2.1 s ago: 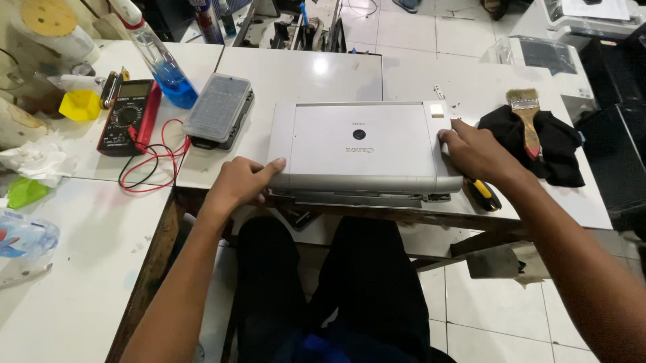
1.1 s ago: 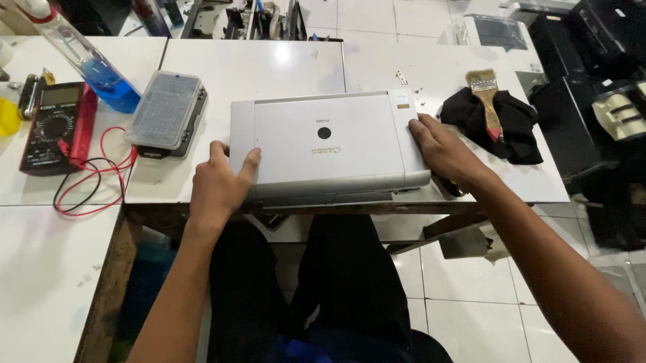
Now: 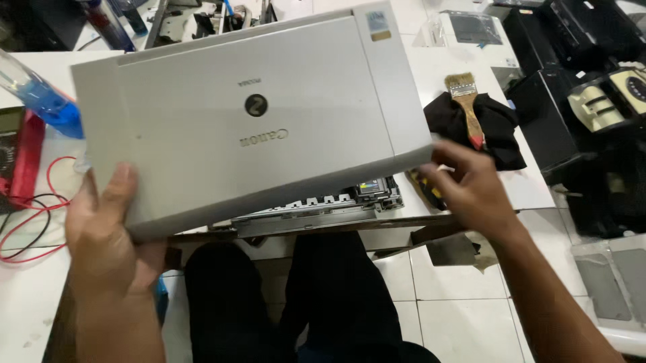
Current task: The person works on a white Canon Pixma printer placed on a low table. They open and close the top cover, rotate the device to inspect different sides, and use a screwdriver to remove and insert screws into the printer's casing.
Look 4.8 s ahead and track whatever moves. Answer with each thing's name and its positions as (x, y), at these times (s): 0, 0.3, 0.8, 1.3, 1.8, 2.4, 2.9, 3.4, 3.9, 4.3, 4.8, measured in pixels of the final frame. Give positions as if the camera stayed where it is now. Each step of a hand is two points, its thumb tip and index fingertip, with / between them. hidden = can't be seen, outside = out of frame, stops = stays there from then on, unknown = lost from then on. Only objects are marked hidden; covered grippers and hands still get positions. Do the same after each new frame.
white Canon Pixma printer casing: (256, 121) (240, 124) (241, 135) (240, 141) (316, 138) (298, 165) (303, 168) (308, 157) (307, 164) stops
grey printer chassis: (318, 210) (330, 217) (338, 218) (340, 218) (310, 226) stops
left hand: (127, 173)/(116, 147) (118, 180)/(88, 133) (112, 182)/(50, 176) (122, 182)/(84, 153) (200, 166)/(187, 146) (201, 173)/(185, 180) (211, 182)/(202, 189) (215, 167)/(205, 175) (216, 175)/(204, 183) (215, 174)/(186, 159) (260, 124)/(242, 98)
right hand: (420, 174)/(411, 160) (407, 215)/(404, 207) (409, 212)/(402, 205) (400, 211)/(391, 206) (457, 139)/(425, 141) (389, 160)/(400, 151) (393, 161)/(403, 147) (398, 152)/(406, 140) (396, 154)/(402, 143) (397, 157)/(402, 151) (366, 127)/(376, 84)

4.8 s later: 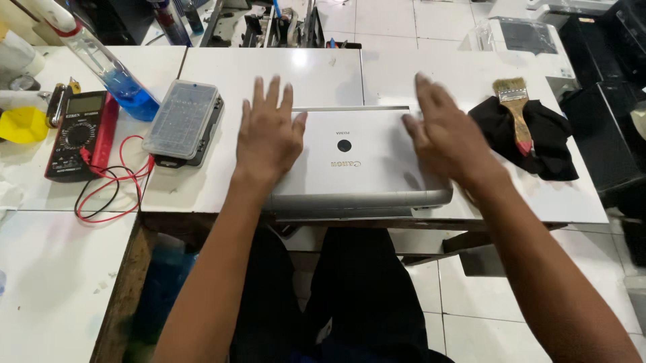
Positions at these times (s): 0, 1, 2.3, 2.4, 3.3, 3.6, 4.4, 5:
white Canon Pixma printer casing: (348, 157) (346, 158) (341, 162) (342, 164) (344, 163) (336, 166) (343, 164) (346, 161)
grey printer chassis: (345, 214) (345, 214) (315, 223) (315, 223) (295, 223) (278, 227) (339, 224) (343, 219)
left hand: (306, 118)/(290, 94) (249, 143)/(243, 124) (260, 126)/(255, 117) (260, 127)/(255, 118) (265, 222)/(236, 185) (265, 219)/(222, 181) (277, 232)/(281, 188) (275, 228)/(275, 192)
right hand: (408, 125)/(420, 84) (330, 174)/(324, 136) (356, 231)/(341, 186) (354, 227)/(338, 182) (315, 223)/(290, 185) (292, 228)/(273, 195) (378, 159)/(375, 130) (365, 134)/(373, 107)

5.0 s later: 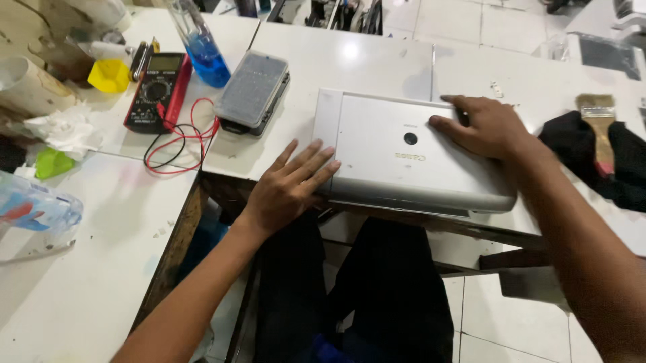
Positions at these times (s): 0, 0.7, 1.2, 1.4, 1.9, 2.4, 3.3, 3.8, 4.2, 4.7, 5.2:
white Canon Pixma printer casing: (411, 150) (412, 150) (413, 149) (411, 151) (410, 155) (404, 150) (412, 143) (418, 139) (421, 138) (410, 136) (388, 143)
grey printer chassis: (399, 207) (383, 198) (384, 199) (383, 198) (382, 203) (370, 191) (409, 231) hidden hidden hidden (338, 149)
left hand: (329, 204)/(339, 169) (317, 157)/(334, 143) (316, 163)/(338, 132) (317, 160)/(333, 139) (315, 165)/(334, 139) (311, 138)/(328, 119) (401, 125)/(375, 94) (430, 168)/(403, 126) (437, 181)/(415, 139) (417, 172)/(400, 159) (447, 248)/(408, 199)
right hand: (435, 127)/(442, 102) (450, 138)/(472, 130) (460, 141)/(475, 128) (457, 145)/(471, 128) (462, 146)/(478, 132) (477, 155)/(483, 145) (438, 236)/(477, 194) (440, 235)/(472, 206) (433, 233)/(468, 213) (401, 254)/(425, 198) (446, 199)/(436, 170)

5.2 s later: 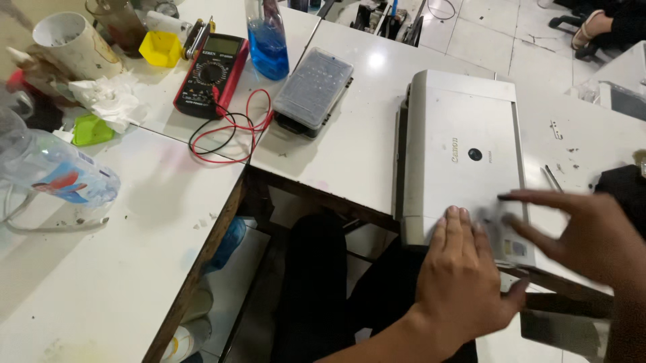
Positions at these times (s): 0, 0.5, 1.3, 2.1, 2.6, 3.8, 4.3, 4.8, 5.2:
white Canon Pixma printer casing: (467, 164) (452, 164) (469, 168) (465, 167) (460, 177) (456, 173) (462, 170) (472, 173) (481, 179)
grey printer chassis: (402, 161) (398, 162) (404, 166) (423, 202) (430, 228) hidden hidden hidden (445, 224)
left hand: (528, 285)/(478, 225) (470, 242)/(469, 241) (392, 102)/(414, 80) (363, 149)/(365, 115) (357, 180)/(357, 140) (387, 152)/(383, 150) (361, 155)/(384, 149) (365, 162)/(388, 148) (379, 180)/(391, 138)
right hand: (513, 231)/(507, 200) (415, 39)/(433, 59) (455, 63)/(460, 55) (554, 261)/(515, 215) (385, 208)/(387, 129) (363, 182)/(386, 124) (369, 187)/(390, 128) (384, 196)/(395, 138) (537, 261)/(565, 212)

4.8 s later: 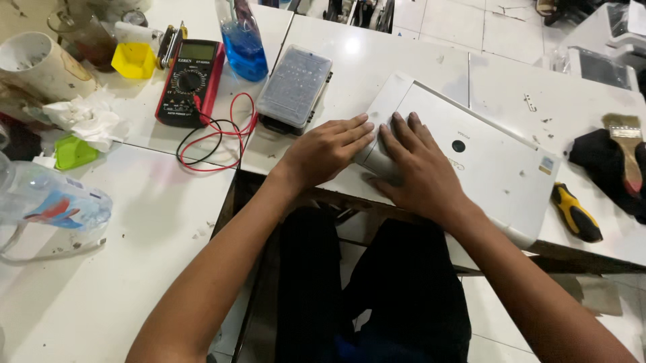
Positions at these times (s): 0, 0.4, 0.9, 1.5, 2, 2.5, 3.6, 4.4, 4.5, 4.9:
white Canon Pixma printer casing: (454, 158) (463, 162) (466, 155) (473, 152) (476, 145) (472, 160) (415, 145) (433, 136) (435, 136) (454, 140)
grey printer chassis: hidden (434, 207) hidden hidden hidden hidden (430, 162) (440, 172) (442, 172) (447, 184)
left hand: (355, 156)/(375, 141) (370, 171)/(377, 131) (478, 250)/(521, 222) (496, 247)/(524, 225) (475, 239)/(524, 219) (505, 212)/(428, 169) (443, 112)/(410, 82) (463, 126)/(449, 91) (469, 127)/(456, 94) (485, 136)/(483, 113)
right hand: (376, 186)/(380, 132) (517, 231)/(539, 184) (570, 177)/(580, 157) (502, 248)/(528, 203) (530, 245)/(552, 196) (548, 186)/(559, 172) (489, 183)/(492, 164) (501, 173)/(518, 152) (506, 179)/(523, 159) (545, 199)/(534, 204)

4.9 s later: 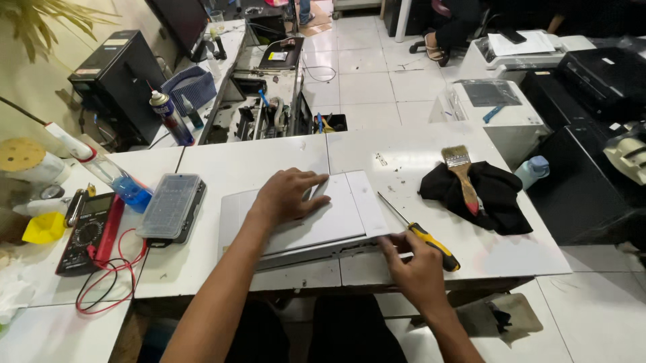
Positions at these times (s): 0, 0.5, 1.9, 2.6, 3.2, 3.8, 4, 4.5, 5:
white Canon Pixma printer casing: (301, 217) (303, 232) (303, 224) (309, 225) stops
grey printer chassis: (308, 256) (297, 272) (287, 268) (283, 271) (284, 272) (281, 267) (369, 247) (369, 249) (379, 250)
left hand: (330, 204)/(328, 184) (365, 233)/(368, 213) (372, 255)/(369, 223) (365, 245)/(380, 232) (365, 243)/(383, 230) (359, 233)/(381, 222) (359, 227)/(379, 216) (363, 230)/(381, 217) (364, 241)/(384, 231)
right hand: (382, 246)/(387, 250) (371, 198)/(370, 199) (373, 173)/(381, 199) (392, 260)/(388, 252) (388, 268)/(381, 255) (392, 265)/(393, 245) (389, 256)/(392, 241) (384, 257)/(392, 238) (386, 260)/(386, 245)

